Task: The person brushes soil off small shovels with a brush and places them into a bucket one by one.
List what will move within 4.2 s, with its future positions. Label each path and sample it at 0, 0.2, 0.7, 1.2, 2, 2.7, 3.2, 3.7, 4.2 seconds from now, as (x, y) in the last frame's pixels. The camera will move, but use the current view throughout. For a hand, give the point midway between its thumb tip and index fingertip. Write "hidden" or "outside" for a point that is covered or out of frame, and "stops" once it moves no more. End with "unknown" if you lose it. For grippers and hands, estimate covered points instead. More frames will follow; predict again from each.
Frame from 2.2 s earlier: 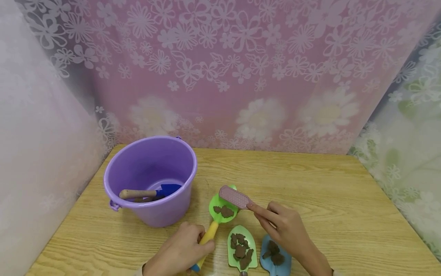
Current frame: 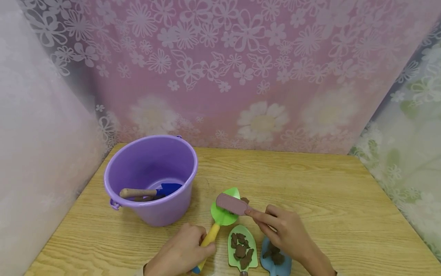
green shovel with yellow handle: (218, 222) (218, 222) (218, 222) (216, 219) (214, 217) (214, 217) (215, 217) (214, 221) (189, 199)
pink brush: (244, 209) (248, 203) (249, 203) (244, 208) (251, 200) (256, 195) (249, 204) (266, 195) (266, 201)
left hand: (214, 247) (213, 248) (213, 248) (212, 245) (211, 242) (210, 242) (210, 243) (210, 246) (178, 231)
right hand: (256, 217) (259, 213) (260, 212) (256, 215) (262, 208) (268, 203) (263, 211) (277, 204) (275, 207)

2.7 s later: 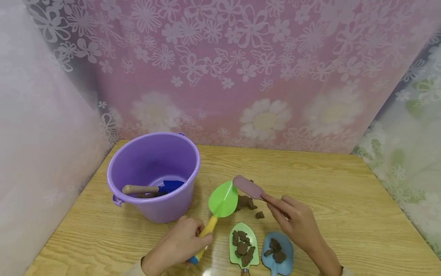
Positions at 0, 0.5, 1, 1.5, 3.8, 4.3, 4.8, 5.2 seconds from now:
green shovel with yellow handle: (216, 215) (217, 215) (216, 219) (193, 197) (155, 182) stops
pink brush: (258, 193) (251, 202) (268, 193) (269, 199) (263, 204) (263, 204) (262, 200) (253, 185)
light green shovel with wooden handle: (244, 251) (244, 251) (244, 251) (244, 251) (244, 251) (239, 241) (234, 233) (226, 205)
left hand: (212, 240) (212, 240) (212, 244) (181, 228) unknown
right hand: (270, 202) (265, 209) (279, 202) (277, 205) (272, 208) (273, 208) (272, 205) (266, 194)

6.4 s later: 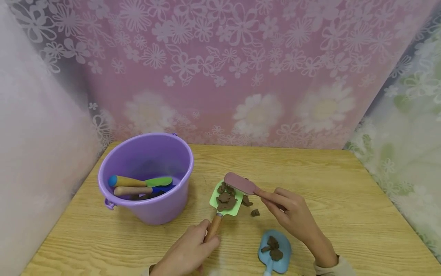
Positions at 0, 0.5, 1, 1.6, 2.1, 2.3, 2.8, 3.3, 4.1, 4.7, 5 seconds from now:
pink brush: (252, 189) (251, 188) (252, 189) (254, 188) (253, 188) (254, 187) (258, 185) (261, 183) (250, 190) (257, 186) (258, 184)
right hand: (265, 197) (265, 197) (265, 198) (265, 197) (265, 198) (266, 198) (271, 194) (273, 193) (263, 199) (270, 195) (270, 195)

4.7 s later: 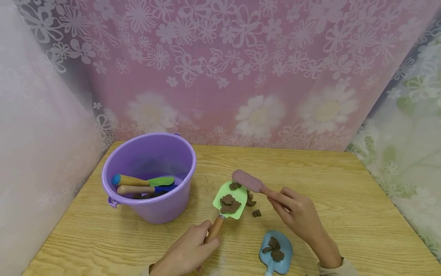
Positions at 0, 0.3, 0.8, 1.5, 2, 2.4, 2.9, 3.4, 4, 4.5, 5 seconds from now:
pink brush: (259, 186) (261, 185) (258, 188) (262, 185) (263, 184) (265, 183) (263, 185) (257, 192) (243, 201) (246, 199) (250, 194)
right hand: (272, 196) (273, 195) (271, 197) (274, 195) (276, 194) (276, 193) (275, 194) (270, 200) (256, 210) (258, 207) (263, 202)

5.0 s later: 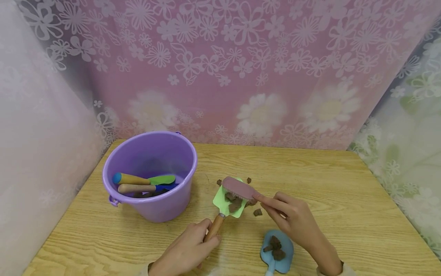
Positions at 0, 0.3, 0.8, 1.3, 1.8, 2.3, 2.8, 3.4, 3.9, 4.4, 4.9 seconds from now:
pink brush: (252, 194) (255, 190) (257, 189) (245, 198) (248, 195) (253, 192) (253, 191) (251, 192) (252, 190) (254, 189) (257, 187)

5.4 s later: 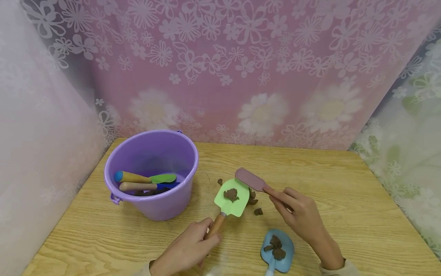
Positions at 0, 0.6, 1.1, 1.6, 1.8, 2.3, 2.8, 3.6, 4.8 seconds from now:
pink brush: (262, 186) (260, 187) (254, 190) (244, 198) (245, 199) (254, 192) (245, 198) (245, 197) (255, 191)
right hand: (272, 195) (270, 196) (266, 199) (256, 207) (256, 206) (265, 201) (257, 206) (260, 205) (266, 202)

